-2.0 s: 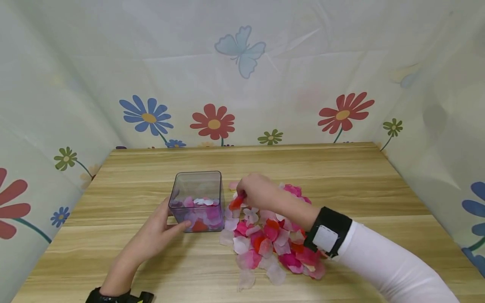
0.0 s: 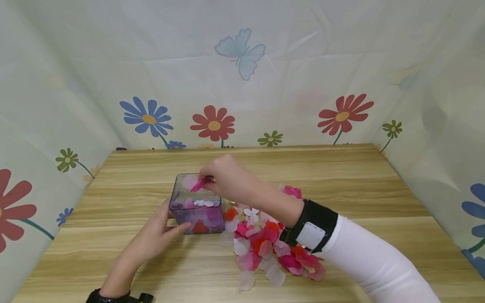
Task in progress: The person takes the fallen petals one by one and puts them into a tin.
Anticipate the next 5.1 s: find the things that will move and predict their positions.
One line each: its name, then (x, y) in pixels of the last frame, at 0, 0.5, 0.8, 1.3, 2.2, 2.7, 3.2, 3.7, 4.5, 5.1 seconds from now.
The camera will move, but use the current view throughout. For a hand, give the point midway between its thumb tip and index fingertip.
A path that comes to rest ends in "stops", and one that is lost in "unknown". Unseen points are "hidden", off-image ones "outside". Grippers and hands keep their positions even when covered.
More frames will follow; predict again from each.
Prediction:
magenta and pale pink petals: (195, 183) (189, 195) (190, 199) (189, 203) stops
pale pink petal: hidden hidden hidden hidden (236, 187) (235, 194) (238, 199) (236, 203) (238, 191) (233, 173)
right hand: (206, 185) (200, 196) (201, 197) (204, 190) (236, 186) (238, 197) (239, 200) (241, 204) (243, 192) (234, 175)

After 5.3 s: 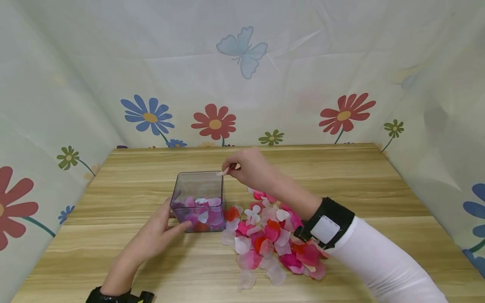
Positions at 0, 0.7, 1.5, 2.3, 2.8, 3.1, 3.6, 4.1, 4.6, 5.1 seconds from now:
pale pink petal: (223, 173) (204, 193) hidden hidden hidden hidden hidden hidden hidden hidden
hot pink and red petals: (271, 230) (271, 230) (271, 230) (271, 230) (271, 230) (271, 230) (273, 230) (272, 226) (270, 219) (267, 211)
right hand: (229, 173) (210, 192) (223, 180) (258, 200) (271, 223) (273, 232) (274, 233) (274, 228) (270, 221) (266, 212)

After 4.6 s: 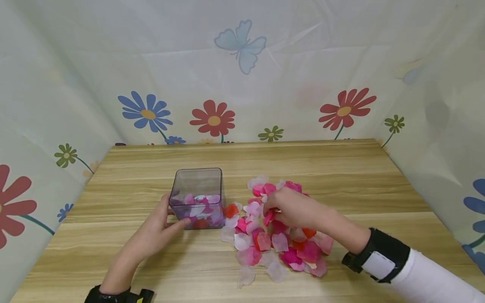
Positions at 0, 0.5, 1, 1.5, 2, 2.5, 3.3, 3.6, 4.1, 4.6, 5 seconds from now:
hot pink and red petals: (269, 216) (266, 209) (259, 202) (245, 191) (228, 185) (217, 182) (208, 190) (205, 192) (210, 206) stops
right hand: (269, 218) (265, 210) (259, 201) (247, 191) (230, 184) (219, 181) (211, 189) (209, 189) (210, 188) (230, 178) (250, 183)

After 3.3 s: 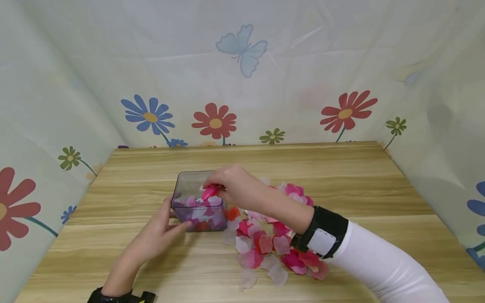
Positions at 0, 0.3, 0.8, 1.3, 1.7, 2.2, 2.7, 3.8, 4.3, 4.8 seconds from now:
hot pink and red petals: (210, 192) (207, 194) (212, 208) stops
right hand: (212, 191) (211, 191) (211, 190) (231, 180) (251, 185) (268, 192) (265, 193) (266, 199) (268, 198) (268, 192)

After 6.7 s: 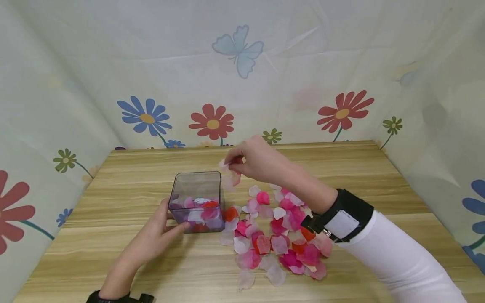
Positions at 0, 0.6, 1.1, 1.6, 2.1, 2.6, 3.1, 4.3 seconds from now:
pale pink and bright pink petals: (230, 175) (210, 179) (197, 187) (197, 190) (202, 192) (203, 200) stops
right hand: (231, 169) (210, 173) (198, 181) (198, 186) (199, 186) (210, 178) (239, 169) (284, 187)

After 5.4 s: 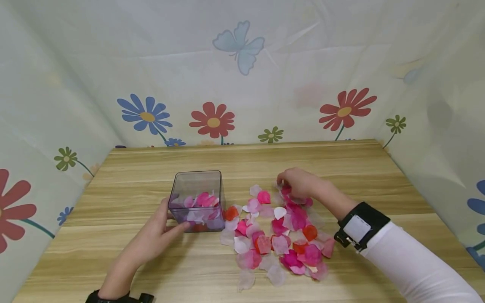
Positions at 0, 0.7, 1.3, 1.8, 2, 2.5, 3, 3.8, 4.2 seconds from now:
cluster of pink petals: (290, 193) (291, 194) (288, 194) (283, 188) (280, 186) (268, 183) (257, 182) (233, 182) (220, 181)
right hand: (287, 189) (290, 189) (287, 183) (282, 180) (279, 179) (269, 175) (259, 175) (235, 173) (223, 171)

